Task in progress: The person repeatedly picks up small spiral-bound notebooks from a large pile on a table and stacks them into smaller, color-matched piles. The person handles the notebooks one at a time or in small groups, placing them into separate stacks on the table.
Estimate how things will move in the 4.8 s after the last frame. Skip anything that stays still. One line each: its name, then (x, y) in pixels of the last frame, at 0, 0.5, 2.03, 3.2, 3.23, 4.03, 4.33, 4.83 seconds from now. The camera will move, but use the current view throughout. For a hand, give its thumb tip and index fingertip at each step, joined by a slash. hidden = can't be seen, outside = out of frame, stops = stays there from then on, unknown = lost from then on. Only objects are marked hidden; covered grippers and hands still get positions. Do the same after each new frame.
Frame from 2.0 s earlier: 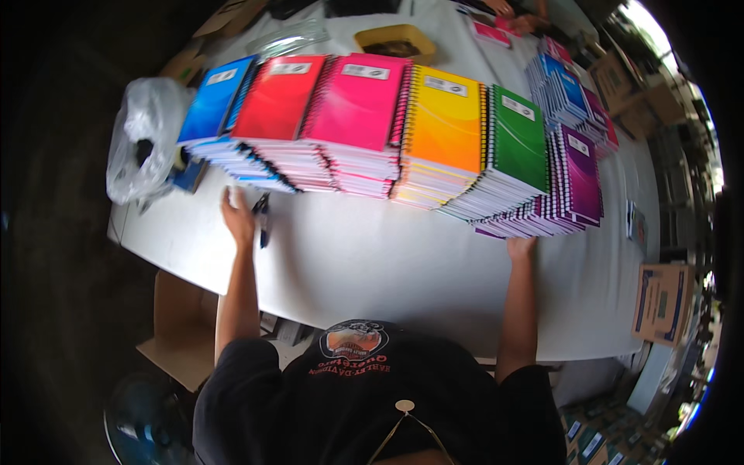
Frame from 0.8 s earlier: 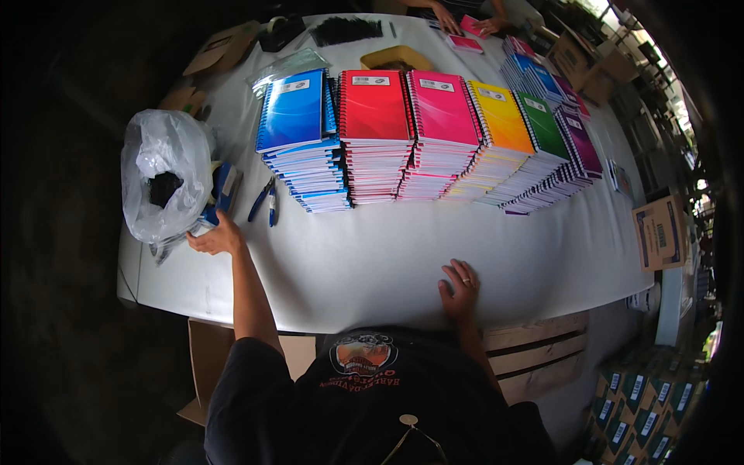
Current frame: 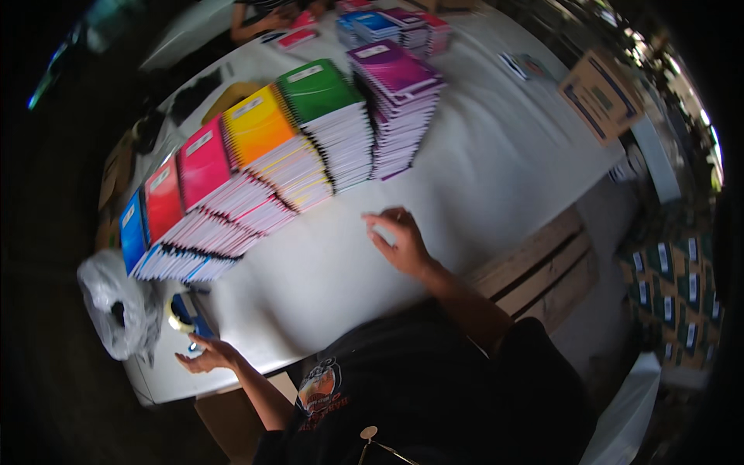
purple spiral notebook: (393, 66) (382, 66) (387, 286) (348, 300) (350, 302) (335, 283) (334, 288) (333, 297)
green spiral notebook: (317, 90) (317, 90) (378, 257) (363, 261) (363, 263) hidden hidden (339, 235)
yellow spiral notebook: (258, 124) (258, 124) (258, 124) (325, 252) (322, 251) (364, 247) (361, 270) (341, 244)
pink spiral notebook: (203, 163) (203, 163) (203, 163) (203, 163) (203, 163) (205, 155) (317, 228) (369, 277)
left hand: (188, 332)/(177, 354) (350, 289)/(352, 283) (366, 262)/(368, 264) (312, 285)/(303, 270) (306, 287)/(298, 270) (213, 190)/(199, 170) (312, 272)/(310, 256) (255, 242)/(224, 212)
right hand: (371, 234)/(364, 219) (390, 70)/(412, 64) (417, 223)/(380, 229) (385, 226)/(344, 240) (384, 225)/(344, 241) (375, 254)/(350, 243) (374, 246)/(348, 250) (384, 235)/(350, 248)

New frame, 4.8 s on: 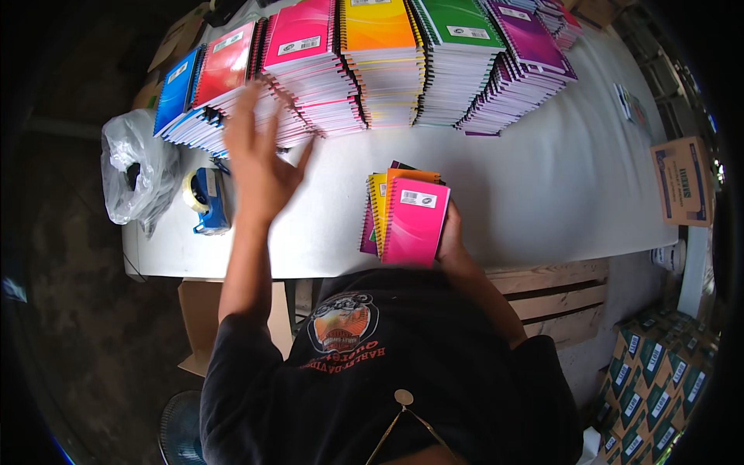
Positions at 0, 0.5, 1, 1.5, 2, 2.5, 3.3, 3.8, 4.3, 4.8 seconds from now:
purple spiral notebook: (370, 227) (370, 214) (365, 264) (374, 217) (369, 227) hidden hidden hidden hidden hidden
yellow spiral notebook: (401, 176) (427, 175) (418, 171) (408, 167) (400, 174) hidden hidden hidden hidden hidden
pink spiral notebook: (415, 222) (405, 218) (403, 233) (400, 249) (397, 258) hidden hidden hidden hidden hidden
red spiral notebook: (224, 64) (248, 44) (415, 233) (421, 205) hidden hidden hidden hidden hidden hidden
red spiral notebook: hidden hidden (235, 61) (222, 63) (421, 210) hidden hidden hidden hidden hidden
pink spiral notebook: (300, 31) (300, 31) (300, 31) (300, 31) (300, 31) (432, 194) (400, 191) (400, 191) (403, 193) (402, 199)
left hand: (317, 136)/(298, 90) (237, 121)/(228, 106) (372, 205)/(375, 214) (209, 105)/(199, 90) (313, 91)/(308, 56) (405, 235)/(405, 191) (402, 236)/(387, 187) (402, 236)/(390, 191) (399, 232)/(393, 195) (187, 122)/(163, 94)
right hand: (449, 187)/(407, 183) (441, 188)/(408, 185) (438, 188)/(391, 198) (438, 193)/(415, 187) (430, 196)/(405, 191) (431, 199)/(414, 176) (392, 243)/(412, 188) (392, 239)/(430, 182) (393, 236)/(418, 193) (416, 204)/(407, 189)

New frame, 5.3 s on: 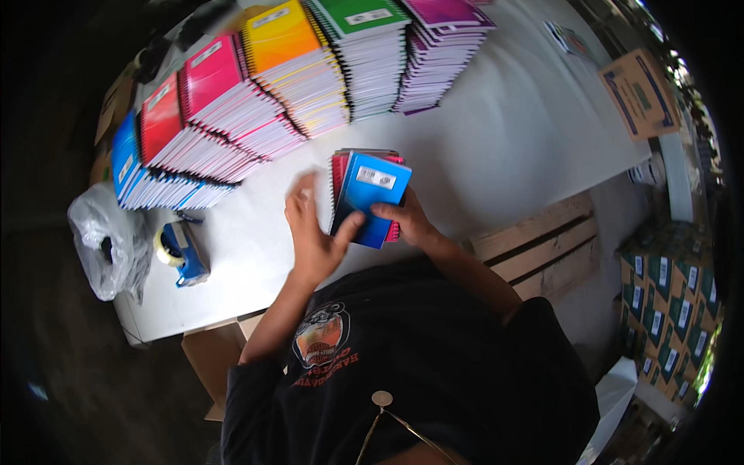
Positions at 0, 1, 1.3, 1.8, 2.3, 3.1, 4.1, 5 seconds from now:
blue spiral notebook: (371, 199) (467, 124) (473, 125) stops
purple spiral notebook: (444, 12) (444, 12) (444, 12) (473, 8) (465, 138) (424, 124) (387, 172) (353, 173)
green spiral notebook: (359, 15) (359, 15) (359, 15) (359, 15) (375, 7) (402, 140) (374, 227) hidden
green spiral notebook: hidden hidden hidden hidden outside (441, 183) hidden hidden
green spiral notebook: hidden hidden hidden hidden hidden (358, 9) (408, 237) (376, 259)
yellow spiral notebook: (280, 36) (280, 36) (280, 36) (280, 36) (280, 36) (280, 36) (280, 29) (400, 222)
left hand: (361, 221)/(333, 177) (475, 139)/(458, 149) (478, 114)/(449, 101) (479, 57)/(485, 27) (351, 47)/(359, 13) (396, 191)/(378, 176) (288, 62)/(282, 39) (214, 104)/(203, 68)
right hand: (374, 209)/(373, 171) (474, 124)/(467, 131) (479, 85)/(485, 88) (490, 15)/(474, 8) (473, 129)/(450, 117) (436, 165)/(418, 149) (409, 213)/(386, 206) (405, 188)/(372, 192)

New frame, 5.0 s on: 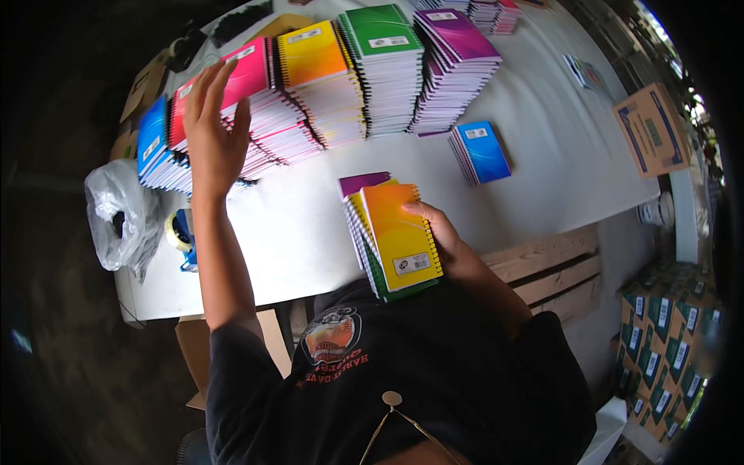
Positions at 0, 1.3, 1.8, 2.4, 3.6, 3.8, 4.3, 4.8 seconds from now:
purple spiral notebook: (363, 184) (377, 173) (348, 184) (422, 180) (406, 180) (402, 179) (422, 175) (413, 175)
green spiral notebook: (374, 267) (357, 244) (355, 254) (430, 275) (412, 255) (408, 255) (398, 247) hidden
yellow spiral notebook: (312, 53) (390, 231) (387, 233) (449, 228) (433, 221) (428, 220) (419, 218) (411, 245)
pink spiral notebook: (245, 72) (245, 70) (329, 141) (321, 200) (292, 210) stops
red spiral notebook: (183, 113) (183, 113) (301, 114) (387, 226) (334, 229) (332, 242) (328, 253) (356, 258)
red spiral notebook: hidden hidden (311, 106) (352, 196) stops
left hand: (243, 103)/(237, 68) (269, 108)/(242, 81) (296, 160)/(291, 157) (292, 211)/(290, 203) (316, 210)/(316, 210) (316, 214)/(318, 217) (320, 223)/(328, 229) (345, 236)/(349, 230)
right hand: (409, 204)/(378, 205) (399, 226)/(380, 206) (412, 181)/(363, 199) (457, 216)/(437, 209) (442, 209)/(425, 202) (437, 208)/(422, 202) (424, 211)/(420, 202) (369, 224)/(366, 204)

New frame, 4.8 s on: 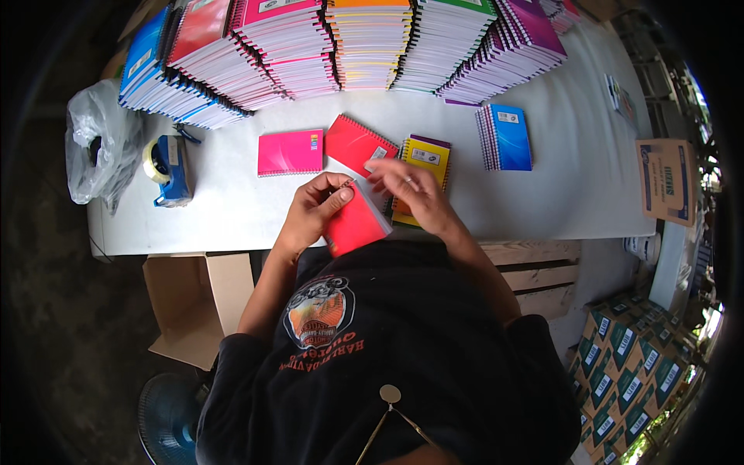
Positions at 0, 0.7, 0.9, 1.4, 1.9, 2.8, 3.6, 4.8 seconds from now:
pink spiral notebook: (291, 152) (291, 152) (291, 152) (297, 142) (417, 182) (417, 203) (407, 178) (362, 180)
red spiral notebook: (355, 219) (425, 181) (422, 182) (425, 178) (451, 171) hidden hidden hidden
blue spiral notebook: (143, 52) (143, 52) (143, 52) (143, 52) (143, 52) (143, 52) (147, 46) (399, 176)
left hand: (347, 191)/(352, 184) (414, 223)/(426, 197) (376, 194)/(384, 160) (284, 143)/(280, 134) (401, 197)/(384, 162) (399, 228)/(404, 194) (152, 75)/(145, 53) (103, 120)/(88, 118)
right hand: (381, 185)/(379, 161) (467, 146)/(471, 131) (451, 164)/(461, 152) (438, 165)/(451, 152) (428, 168)/(431, 167) (408, 231)/(421, 199) (417, 174)/(404, 157) (409, 175)/(392, 162)

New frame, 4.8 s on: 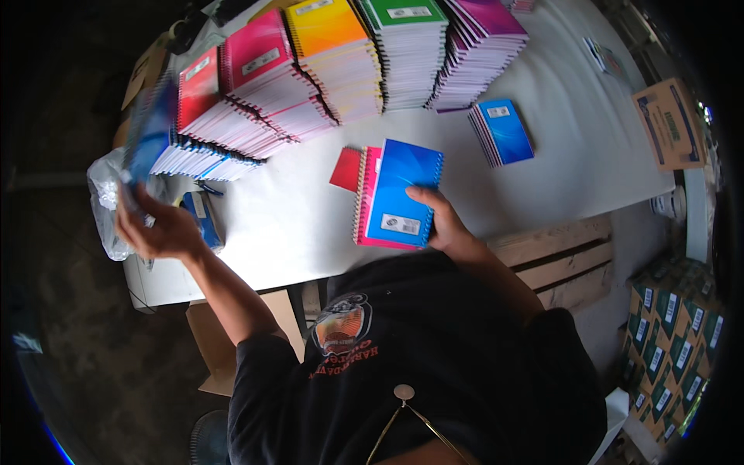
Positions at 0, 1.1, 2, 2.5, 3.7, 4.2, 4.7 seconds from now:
red spiral notebook: (346, 170) (346, 170) (346, 170) (346, 170) (197, 46) (205, 81) (205, 81)
blue spiral notebook: (149, 134) (426, 195) (518, 149) (523, 128) (527, 121) stops
purple spiral notebook: (488, 16) hidden hidden hidden (475, 8) (510, 32) (464, 88)
green spiral notebook: (405, 13) (405, 13) (405, 13) (405, 13) (405, 13) outside (481, 124)
left hand: (131, 187)/(118, 187) (400, 241)/(394, 185) (465, 162)/(460, 106) (482, 109)/(456, 93) (195, 82)/(186, 56) (416, 28)/outside (463, 147)/(487, 128)
right hand: (412, 190)/(397, 182) (416, 247)/(432, 176) (509, 161)/(518, 137) (524, 133)/(528, 140) (495, 6)/(509, 3) (529, 44)/(505, 31) (497, 114)/(470, 102)

